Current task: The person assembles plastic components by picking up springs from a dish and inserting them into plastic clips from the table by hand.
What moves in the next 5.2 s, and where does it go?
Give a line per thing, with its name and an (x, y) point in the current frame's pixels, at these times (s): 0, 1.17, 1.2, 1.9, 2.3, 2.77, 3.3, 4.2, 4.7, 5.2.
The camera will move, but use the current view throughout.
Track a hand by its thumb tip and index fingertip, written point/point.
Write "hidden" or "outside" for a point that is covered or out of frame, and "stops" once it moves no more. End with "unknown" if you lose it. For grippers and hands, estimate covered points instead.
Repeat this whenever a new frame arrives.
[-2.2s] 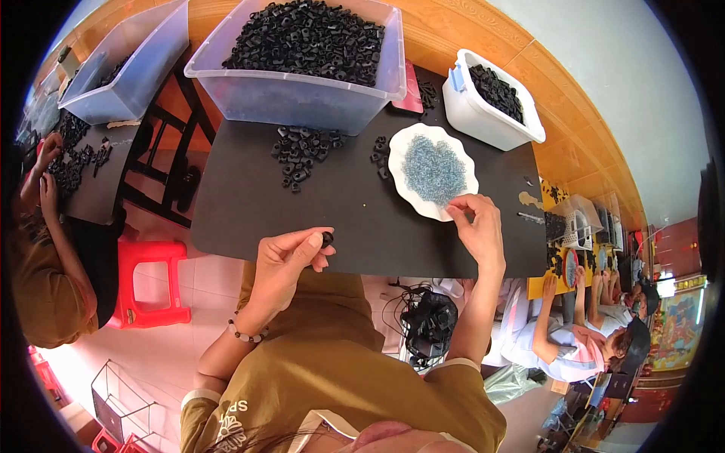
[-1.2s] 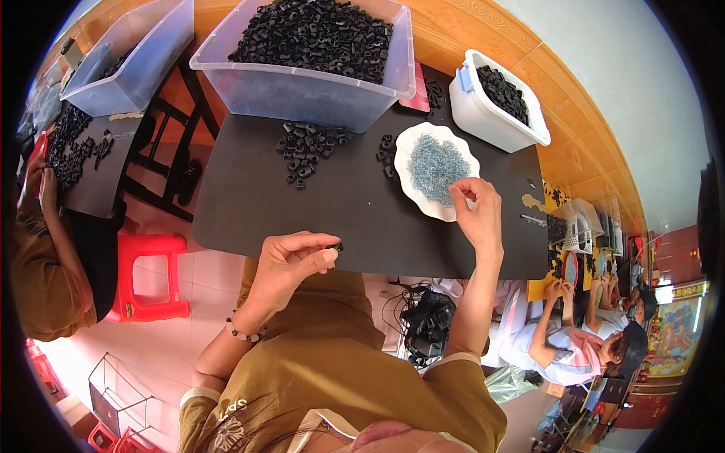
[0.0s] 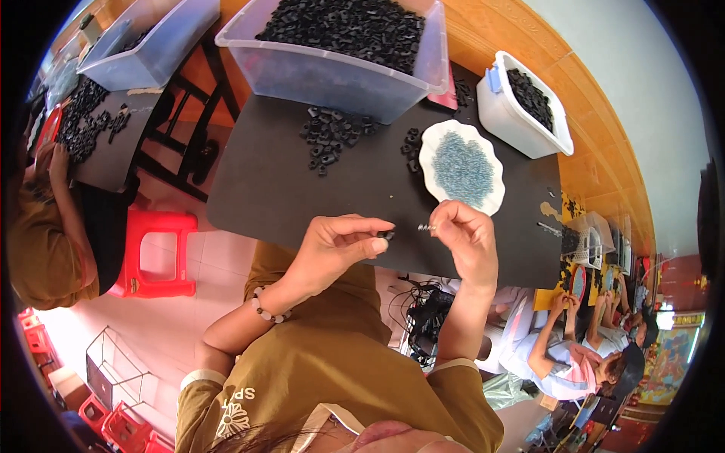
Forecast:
small black plastic clip: (387, 236) (346, 231) (345, 231) (312, 224) (332, 229) (345, 242) (349, 246) (348, 248) (358, 254) (356, 259)
small metal spring: (425, 228) (350, 228) (347, 228) (315, 221) hidden hidden hidden hidden hidden hidden
black plastic clip half: hidden hidden hidden hidden (355, 221) (358, 239) (360, 245) (352, 247) (363, 252) (365, 248)
left hand: (382, 244)/(387, 227) (346, 239)/(356, 223) (342, 239)/(352, 223) (312, 234)/(319, 215) (330, 241)/(335, 219) (343, 252)/(350, 230) (346, 255)/(353, 235) (327, 253)/(347, 239) (340, 258)/(353, 241) (334, 258)/(357, 245)
right hand: (437, 223)/(436, 225) (354, 220)/(354, 212) (353, 213)/(353, 206) (339, 178)/(345, 172) (357, 222)/(358, 210) (358, 246)/(363, 237) (361, 249)/(365, 244) (350, 248)/(359, 249) (362, 252)/(372, 251) (356, 255)/(370, 255)

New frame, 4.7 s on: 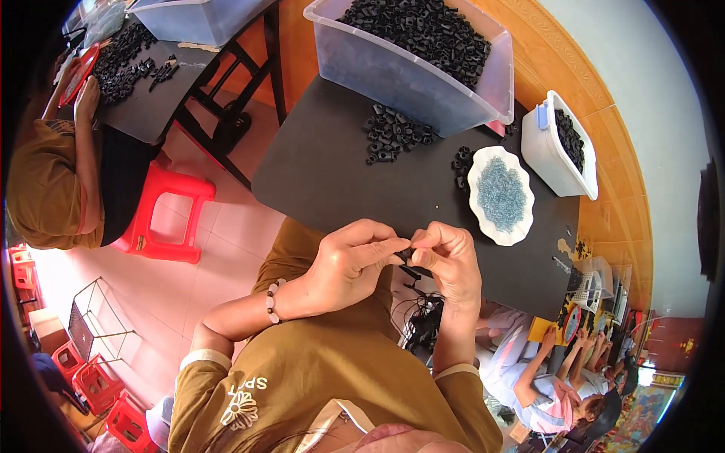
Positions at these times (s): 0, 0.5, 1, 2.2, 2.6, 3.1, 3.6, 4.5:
small black plastic clip: (403, 254) (400, 259) (406, 247) (418, 259) (411, 247) hidden hidden hidden
black plastic clip half: (409, 253) (411, 250) (414, 247) (423, 260) (416, 247) hidden hidden hidden
left hand: (383, 255)/(403, 241) (377, 254)/(406, 245) (399, 253)/(411, 237) (409, 267)/(421, 250) (408, 257)/(420, 239) (402, 243)/(408, 227) (390, 236)/(393, 232) (375, 234)/(375, 231)
right hand: (408, 253)/(416, 254) (400, 255)/(413, 257) (439, 242)/(405, 233) (445, 257)/(403, 248) (435, 246)/(404, 238) (511, 209)/(504, 215) (594, 186)/(583, 186) (391, 162)/(389, 151)

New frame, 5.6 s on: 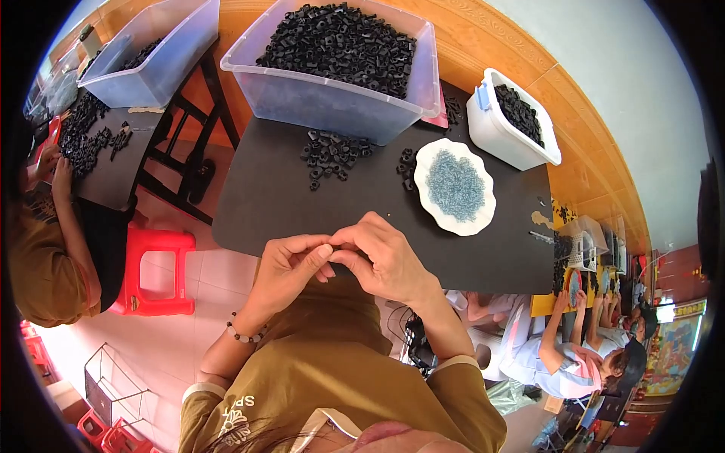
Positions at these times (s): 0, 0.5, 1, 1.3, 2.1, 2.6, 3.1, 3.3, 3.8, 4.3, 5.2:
small black plastic clip: hidden (338, 250) (347, 251) (359, 251) (386, 240) (411, 223) (416, 226) (425, 231) (443, 221) (459, 212) (422, 252)
small metal spring: hidden hidden hidden hidden (409, 235) (429, 227) (447, 220) (454, 217) (468, 210) (456, 223) (431, 248)
left hand: (327, 247)/(338, 241) (330, 244)/(342, 240) (348, 257)/(352, 245) (357, 257)/(362, 245) (381, 240)/(390, 233) (410, 228)/(416, 219) (414, 227)/(420, 221) (422, 232)/(429, 224) (463, 215)/(464, 203) (460, 206)/(460, 213) (417, 249)/(424, 241)
right hand: (337, 256)/(338, 245) (462, 208)/(464, 205) (463, 197)/(465, 193) (468, 194)/(472, 193) (424, 228)/(419, 228) (463, 191)/(464, 190) (471, 206)/(468, 205) (463, 215)/(462, 214) (474, 207)/(473, 206) (483, 208)/(480, 203) (436, 247)/(441, 244)

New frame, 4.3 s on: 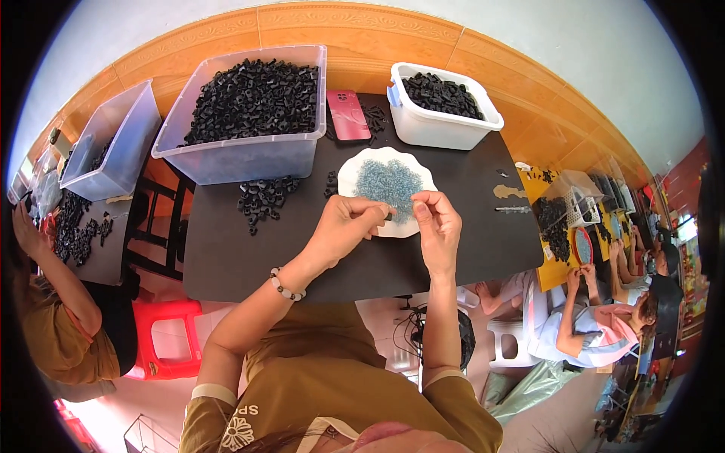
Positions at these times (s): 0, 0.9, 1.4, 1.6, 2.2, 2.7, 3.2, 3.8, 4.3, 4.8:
small pile of black plastic clips: (264, 199) (264, 199) (264, 199) (264, 199) (264, 199) (264, 199) (264, 199) (264, 199) (276, 194) (311, 189)
small black plastic clip: (387, 216) (354, 265) (335, 272) (326, 274) (315, 271) (318, 271) (309, 267) (332, 256) (359, 244) (358, 247)
small metal spring: (381, 228) (358, 259) (347, 268) (342, 272) (328, 283) hidden hidden hidden hidden hidden
left hand: (384, 210)/(391, 216) (345, 264)/(356, 254) (324, 268)/(347, 268) (314, 269)/(342, 275) (301, 257)/(332, 264) (302, 260)/(337, 263) (292, 261)/(325, 255) (286, 261)/(307, 260) (259, 194)/(242, 179) (309, 201)/(292, 182)
right hand: (412, 204)/(409, 200) (362, 257)/(369, 253) (340, 271)/(345, 267) (333, 276)/(338, 272) (332, 283)/(338, 278) (326, 275)/(329, 272) (315, 276)/(318, 272) (336, 259)/(337, 250) (363, 250)/(367, 241) (362, 251)/(365, 244)

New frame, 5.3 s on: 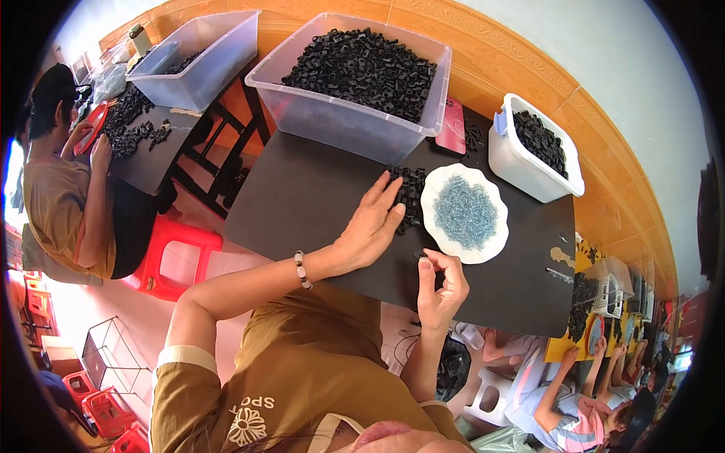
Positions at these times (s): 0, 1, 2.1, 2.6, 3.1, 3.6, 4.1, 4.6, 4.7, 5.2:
white scalloped dish of springs: (464, 213) (464, 213) (490, 224) (476, 221) stops
small black plastic clip: (420, 255) (383, 267) (351, 246) (350, 247) (349, 249) (363, 261) (367, 272) (370, 280) stops
black plastic clip half: hidden (370, 234) (370, 234) (370, 234) (368, 233) (377, 258) (377, 271) (379, 279) stops
left hand: (400, 209)/(398, 181) (380, 277)/(389, 255) (354, 255)/(359, 236) (350, 256)/(357, 237) (349, 258)/(356, 241) (361, 270)/(368, 249) (364, 279)/(372, 261) (362, 284)/(372, 269) stops
right hand: (423, 259)/(428, 254) (393, 265)/(398, 260) (520, 249)/(534, 243) (418, 237)/(420, 227) (378, 236)/(377, 224) (381, 264)/(385, 256) (381, 275)/(385, 269) (380, 284)/(385, 279) stops

